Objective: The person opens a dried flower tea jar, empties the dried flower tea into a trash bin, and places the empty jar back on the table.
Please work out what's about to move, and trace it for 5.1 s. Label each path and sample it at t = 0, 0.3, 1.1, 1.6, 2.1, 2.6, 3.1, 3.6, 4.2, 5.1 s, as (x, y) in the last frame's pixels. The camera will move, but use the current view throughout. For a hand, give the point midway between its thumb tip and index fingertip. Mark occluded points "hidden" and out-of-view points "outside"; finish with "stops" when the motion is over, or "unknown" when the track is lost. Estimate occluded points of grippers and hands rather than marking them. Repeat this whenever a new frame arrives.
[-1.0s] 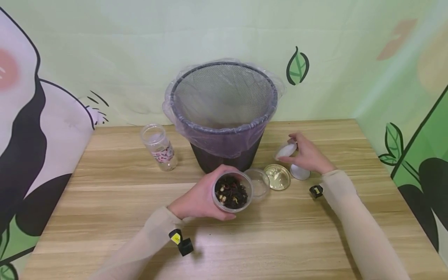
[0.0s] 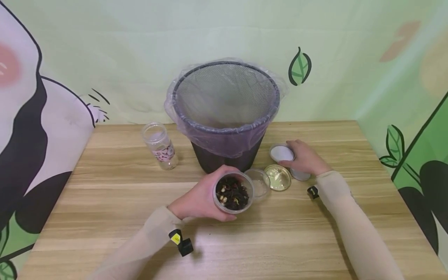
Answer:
wide clear plastic tea jar: (233, 194) (233, 193) (230, 193) (222, 186) (208, 174) (202, 162) (205, 157) (207, 117) (207, 87) (207, 91)
left hand: (234, 192) (235, 191) (234, 190) (224, 184) (213, 173) (209, 159) (211, 152) (207, 117) (208, 91) (212, 95)
right hand: (276, 151) (276, 151) (277, 149) (278, 125) (264, 122) (236, 128) (240, 132) stops

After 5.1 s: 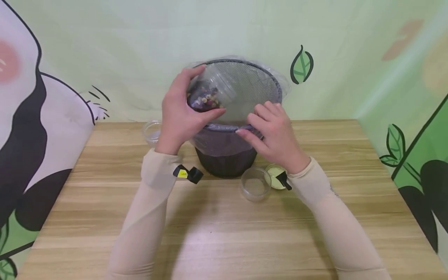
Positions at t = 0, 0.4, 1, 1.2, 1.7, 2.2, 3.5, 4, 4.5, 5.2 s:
wide clear plastic tea jar: (209, 89) (210, 91) (211, 93) (211, 94) (212, 97) (213, 100) stops
left hand: (214, 93) (214, 95) (216, 98) (216, 100) stops

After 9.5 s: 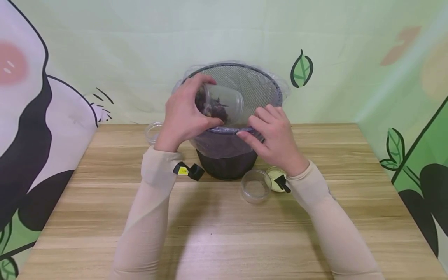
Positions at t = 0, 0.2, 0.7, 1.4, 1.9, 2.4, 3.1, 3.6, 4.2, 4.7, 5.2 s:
left hand: (217, 105) (217, 105) (217, 105) (217, 105) (221, 103) (224, 98) (222, 97) stops

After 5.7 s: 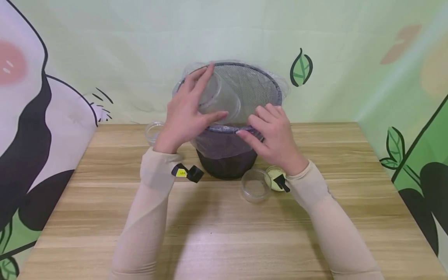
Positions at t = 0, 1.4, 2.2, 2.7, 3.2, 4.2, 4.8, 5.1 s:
wide clear plastic tea jar: (217, 96) (216, 95) (210, 88) (215, 91) (232, 124) (190, 164) (187, 176) (186, 178)
left hand: (219, 93) (218, 95) (204, 90) (207, 98) (223, 127) (185, 164) (185, 175) (187, 175)
right hand: (243, 133) (243, 133) (238, 128) (246, 109) (250, 116) (193, 165) (187, 172) (186, 174)

